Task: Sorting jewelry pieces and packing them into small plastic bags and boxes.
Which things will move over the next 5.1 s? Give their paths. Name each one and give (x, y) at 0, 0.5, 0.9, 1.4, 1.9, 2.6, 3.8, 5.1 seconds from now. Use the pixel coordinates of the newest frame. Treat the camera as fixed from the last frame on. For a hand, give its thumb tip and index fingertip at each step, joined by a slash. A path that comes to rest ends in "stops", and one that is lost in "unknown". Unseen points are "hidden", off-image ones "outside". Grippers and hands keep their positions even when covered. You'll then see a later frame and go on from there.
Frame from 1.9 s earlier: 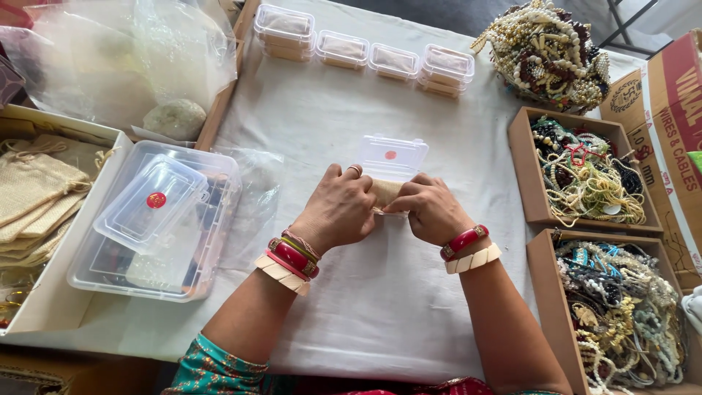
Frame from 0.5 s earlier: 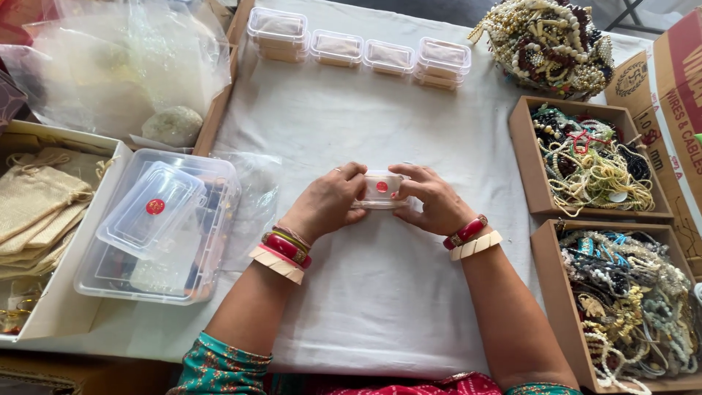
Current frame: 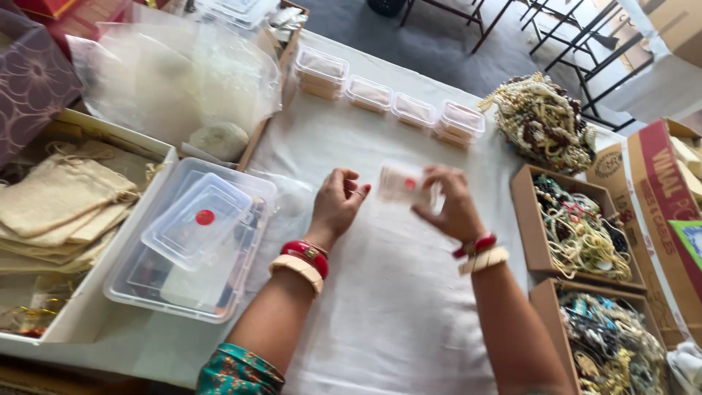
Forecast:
small clear plastic box with red sticker and pouch inside: (404, 187) (370, 84) (368, 83) (388, 91) stops
red bead strand: hidden hidden hidden hidden hidden (634, 200) (397, 225) (421, 209)
left hand: (368, 186)/(355, 179) (372, 196)/(366, 191) (374, 200)/(369, 196) (364, 198)/(353, 183) (367, 196)/(353, 175) (367, 199)/(357, 182) (339, 276)/(343, 264) (404, 221)/(408, 221)
right hand: (413, 206)/(426, 181) (383, 100)/(385, 79) (383, 102)/(387, 72) (372, 293)/(369, 243) (595, 211)/(593, 202) (654, 186)/(648, 185) (414, 235)/(417, 232) (418, 229)/(423, 228)

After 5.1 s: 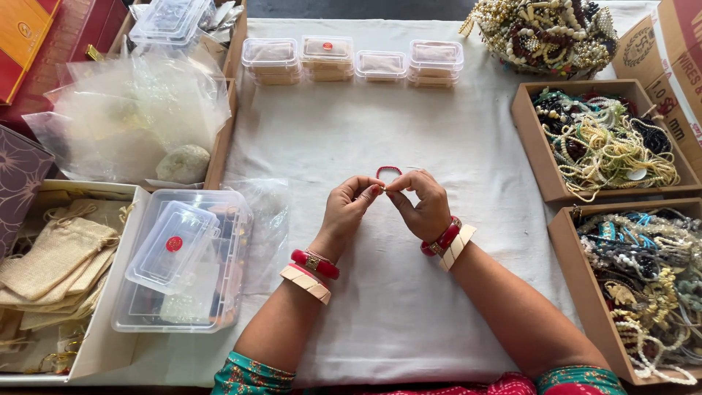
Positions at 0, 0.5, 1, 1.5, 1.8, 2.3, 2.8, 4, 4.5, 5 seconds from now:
red bead strand: (388, 170) (387, 170) (382, 170) (382, 170) (381, 172) (380, 171) (381, 172) (369, 195) (378, 195) (385, 197)
left hand: (376, 186)/(381, 185) (378, 187)/(383, 187) (384, 187)/(384, 190) (382, 186)/(381, 189) (382, 186)/(381, 189) (381, 185)/(380, 189) (381, 184)/(380, 189) (364, 177)/(368, 171) (362, 180)/(374, 183) (380, 193)/(381, 191)
right hand: (390, 191)/(393, 189) (388, 187)/(392, 188) (390, 181)/(396, 188) (392, 181)/(393, 189) (392, 180)/(393, 189) (389, 183)/(390, 187) (389, 182)/(391, 184) (373, 197)/(379, 195) (384, 186)/(389, 187) (387, 180)/(393, 179)

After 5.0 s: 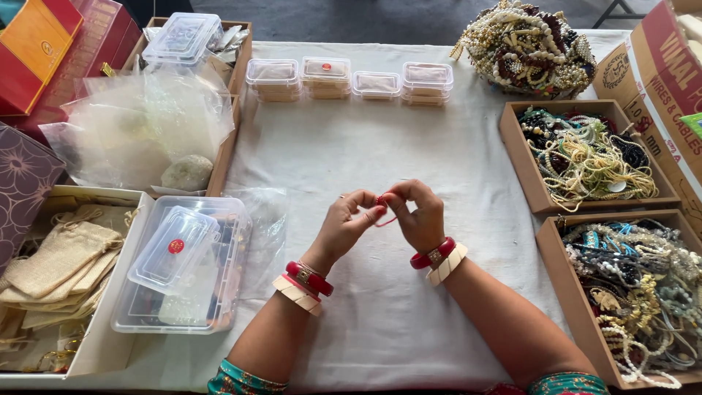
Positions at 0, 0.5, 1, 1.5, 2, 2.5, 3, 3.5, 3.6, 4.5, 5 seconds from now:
red bead strand: (383, 210) (375, 197) (378, 199) (395, 200) (429, 198) stops
cream bead strand: hidden hidden hidden hidden hidden hidden hidden (541, 78) (507, 87) (400, 198) (416, 196)
left hand: (378, 207)/(380, 204) (369, 197)/(372, 190) (376, 205)/(377, 201) (381, 210)/(375, 195) (371, 207)/(368, 192) (374, 211)/(371, 197) (378, 213)/(370, 194) (388, 201)/(382, 182) (399, 204)/(388, 169) (352, 186)/(356, 202) (321, 186)/(333, 178)
right hand: (385, 194)/(391, 193) (374, 203)/(384, 199) (383, 205)/(378, 195) (404, 196)/(401, 195) (455, 169)/(452, 162) (469, 159)/(454, 157) (552, 156)/(550, 142) (572, 69)/(567, 67) (542, 78)/(531, 73) (495, 165)/(485, 158) (518, 168)/(518, 160)

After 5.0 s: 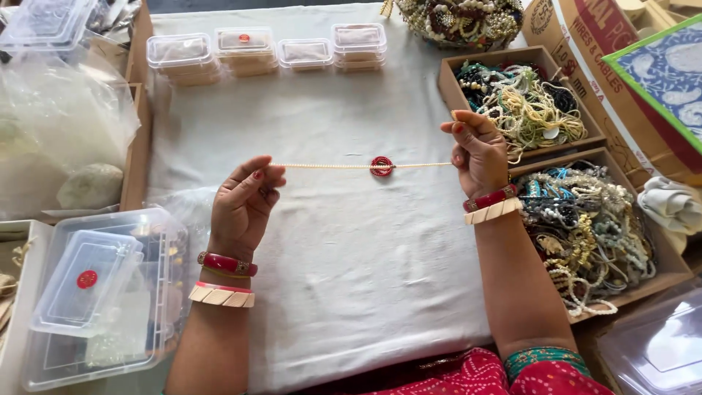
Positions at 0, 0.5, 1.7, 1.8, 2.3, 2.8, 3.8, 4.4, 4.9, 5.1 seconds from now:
cream bead strand: (364, 167) (364, 191) (355, 221) (354, 222) (350, 226) (321, 176) (307, 174) (346, 190) (327, 181) (303, 192)
left hand: (260, 171)/(271, 160) (301, 176)/(313, 174) (357, 207)/(362, 196) (356, 206)/(362, 196) (350, 202)/(360, 198) (252, 165)/(261, 157) (240, 164)/(248, 160) (313, 194)/(319, 196) (307, 177)/(315, 182) (288, 175)/(299, 172)
right hand: (460, 123)/(459, 115) (426, 146)/(426, 141) (361, 199)/(364, 194) (361, 199)/(364, 192) (357, 200)/(360, 195) (377, 184)/(372, 178) (384, 177)/(376, 169) (376, 175)/(372, 166) (359, 194)/(355, 186) (325, 217)/(322, 208)

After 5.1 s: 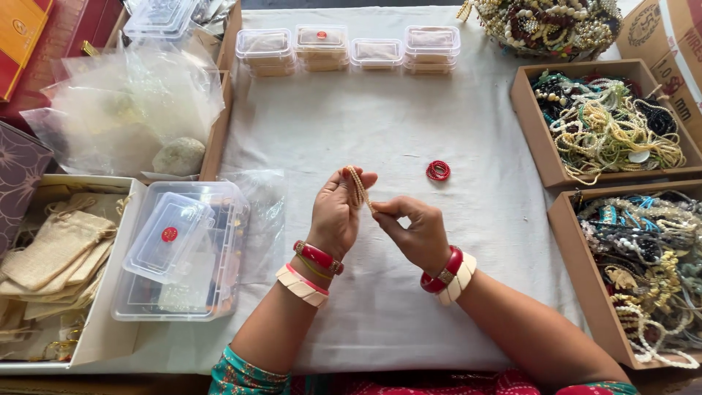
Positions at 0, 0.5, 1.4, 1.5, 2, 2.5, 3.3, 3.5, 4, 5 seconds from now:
cream bead strand: (360, 189) (377, 200) (384, 213) (385, 215) (382, 212) (381, 209) (412, 200) (421, 196) (390, 203) (402, 201)
left hand: (347, 171)/(358, 169) (371, 178)/(378, 186) (384, 197)/(371, 162) (382, 195)/(378, 170) (346, 169)/(365, 160) (369, 206)/(371, 199) (384, 209)/(386, 203) (367, 200)/(366, 196) (381, 224)/(369, 216) (378, 214)/(366, 200)
right hand: (377, 216)/(375, 206) (379, 218)/(383, 210) (392, 210)/(389, 199) (392, 211)/(388, 198) (403, 217)/(396, 198) (396, 216)/(397, 208) (448, 174)/(445, 170) (467, 181)/(465, 181) (405, 213)/(405, 210) (396, 235)/(393, 226)

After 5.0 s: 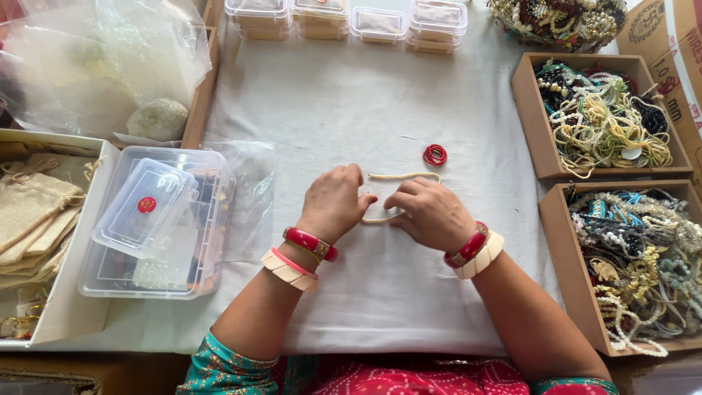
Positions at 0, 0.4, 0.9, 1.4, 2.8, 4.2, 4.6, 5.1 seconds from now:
cream bead strand: (401, 184) (391, 191) (390, 199) (421, 181) (311, 173) (310, 173) (312, 172) (317, 170)
left hand: (374, 196)/(362, 181) (370, 201)/(368, 201) (381, 199)/(383, 190) (364, 180)/(381, 167) (372, 186)/(383, 175) (390, 191)/(385, 187) (393, 191)/(390, 172) (388, 192)/(376, 188)
right hand: (392, 220)/(390, 209) (405, 209)/(410, 204) (399, 202)/(392, 192) (375, 220)/(367, 205) (397, 216)/(404, 211) (394, 206)/(397, 202) stops

